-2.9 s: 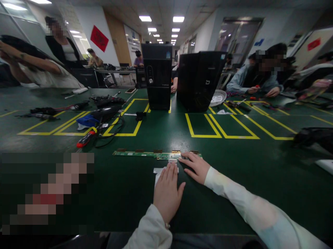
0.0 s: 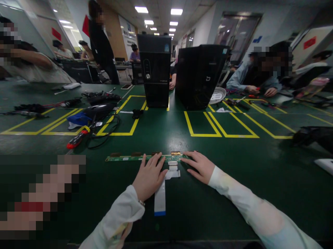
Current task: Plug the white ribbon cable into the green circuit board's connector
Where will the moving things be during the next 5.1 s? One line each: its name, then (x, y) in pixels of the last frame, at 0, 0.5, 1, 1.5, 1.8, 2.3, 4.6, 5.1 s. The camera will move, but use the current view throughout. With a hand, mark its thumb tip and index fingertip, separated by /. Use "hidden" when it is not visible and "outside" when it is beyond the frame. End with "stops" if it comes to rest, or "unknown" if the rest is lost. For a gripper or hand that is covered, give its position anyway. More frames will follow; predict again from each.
long green circuit board: (153, 158) (155, 156) (155, 155) (155, 156) (155, 158) (154, 159) hidden (292, 165)
white ribbon cable with blue end: (161, 185) (161, 184) (160, 185) (161, 184) (161, 184) (160, 184) hidden (268, 160)
left hand: (167, 169)/(166, 158) (182, 186)/(179, 169) (184, 188)/(179, 169) (177, 177)/(179, 166) (165, 167)/(168, 164) (137, 185)/(140, 176) (140, 199)/(142, 180) (139, 198)/(142, 180)

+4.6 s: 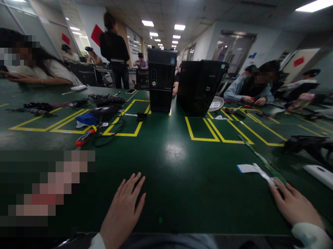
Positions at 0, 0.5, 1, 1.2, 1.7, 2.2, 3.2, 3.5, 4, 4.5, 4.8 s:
long green circuit board: hidden (281, 167) (283, 169) (282, 168) (282, 168) (282, 168) (282, 168) (283, 168) (273, 166) (230, 163) (190, 158)
white ribbon cable with blue end: hidden (261, 164) (265, 173) (266, 173) (237, 180) (163, 186) (140, 192) stops
left hand: (143, 194)/(146, 177) (143, 194)/(146, 177) (143, 194)/(145, 177) (144, 194)/(145, 177) (143, 194)/(146, 177) (144, 195)/(147, 177) (147, 202)/(152, 182) (144, 200)/(147, 179) (143, 201)/(147, 180) (147, 202)/(151, 184) (146, 201)/(151, 184)

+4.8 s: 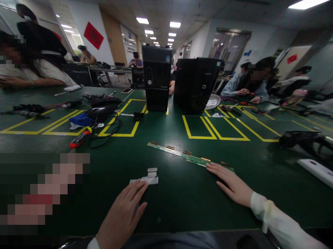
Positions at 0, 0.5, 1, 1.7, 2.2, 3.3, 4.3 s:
long green circuit board: (187, 157) (155, 155) (155, 154) (154, 153) (154, 155) hidden hidden
white ribbon cable with blue end: (136, 191) (137, 191) (155, 188) (159, 182) stops
left hand: (144, 202)/(148, 184) (144, 202)/(148, 184) (173, 201)/(172, 180) (179, 184)/(178, 170) (179, 186)/(178, 170) (178, 184)/(177, 168) (171, 176)/(177, 167)
right hand: (217, 182)/(208, 169) (183, 166)/(175, 160) (186, 164)/(176, 161) (186, 169)/(178, 161) (183, 168)/(177, 156) unknown

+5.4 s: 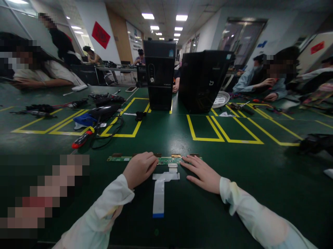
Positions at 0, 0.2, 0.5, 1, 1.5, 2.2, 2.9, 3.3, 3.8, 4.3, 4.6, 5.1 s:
long green circuit board: hidden (157, 161) (155, 164) (154, 166) (155, 166) (236, 176) (291, 187) (300, 175) stops
white ribbon cable with blue end: (159, 187) (159, 187) (159, 187) (159, 187) (159, 187) (223, 184) (253, 169) (269, 164) (270, 167) (269, 170) (268, 171) (230, 177)
left hand: (156, 161)/(155, 165) (159, 165)/(157, 169) (158, 173)/(159, 174) (146, 194)/(152, 180) stops

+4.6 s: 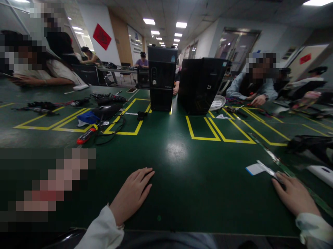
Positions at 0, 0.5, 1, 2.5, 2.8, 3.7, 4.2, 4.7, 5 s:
long green circuit board: (285, 168) (285, 168) (285, 168) (283, 168) (264, 167) (174, 158) (159, 157) stops
white ribbon cable with blue end: (259, 167) (225, 172) (166, 184) (146, 188) (146, 188) (146, 189) (146, 189) (149, 188) (157, 188)
left hand: (150, 184)/(156, 172) (150, 184)/(156, 172) (152, 189)/(161, 178) (152, 187)/(158, 179) (152, 187)/(159, 179) (153, 189)/(160, 180) (153, 189)/(160, 179) (155, 188)/(162, 179) (167, 192)/(173, 179)
right hand: (273, 179)/(275, 175) (240, 182)/(239, 174) (182, 191)/(178, 175) (284, 183)/(303, 186) (282, 189)/(285, 184) (201, 172)/(195, 160) (185, 170)/(181, 158) (190, 162)/(184, 159) (189, 165)/(182, 161)

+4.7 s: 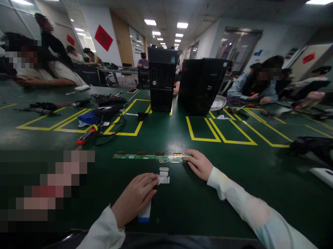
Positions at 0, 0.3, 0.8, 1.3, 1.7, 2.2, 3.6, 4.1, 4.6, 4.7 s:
long green circuit board: (157, 158) (158, 158) (161, 156) (162, 153) (162, 153) (163, 153) (162, 153) (163, 153) (164, 149) (164, 148)
white ribbon cable with blue end: (148, 190) (156, 190) (160, 186) (162, 183) stops
left hand: (154, 190)/(162, 181) (166, 194)/(172, 180) (178, 185)/(181, 174) (181, 189)/(181, 171) (181, 189)/(180, 171) (182, 189)/(180, 172) (184, 185)/(180, 169) (181, 182)/(182, 172) (183, 191)/(182, 175) (183, 192)/(183, 174)
right hand: (190, 163)/(184, 160) (189, 167)/(182, 162) (186, 170)/(180, 162) (186, 170)/(180, 162) (187, 170)/(180, 162) (186, 170)/(180, 162) (188, 173)/(180, 162) (187, 172)/(180, 162) (189, 173)/(181, 163) (189, 174)/(181, 163)

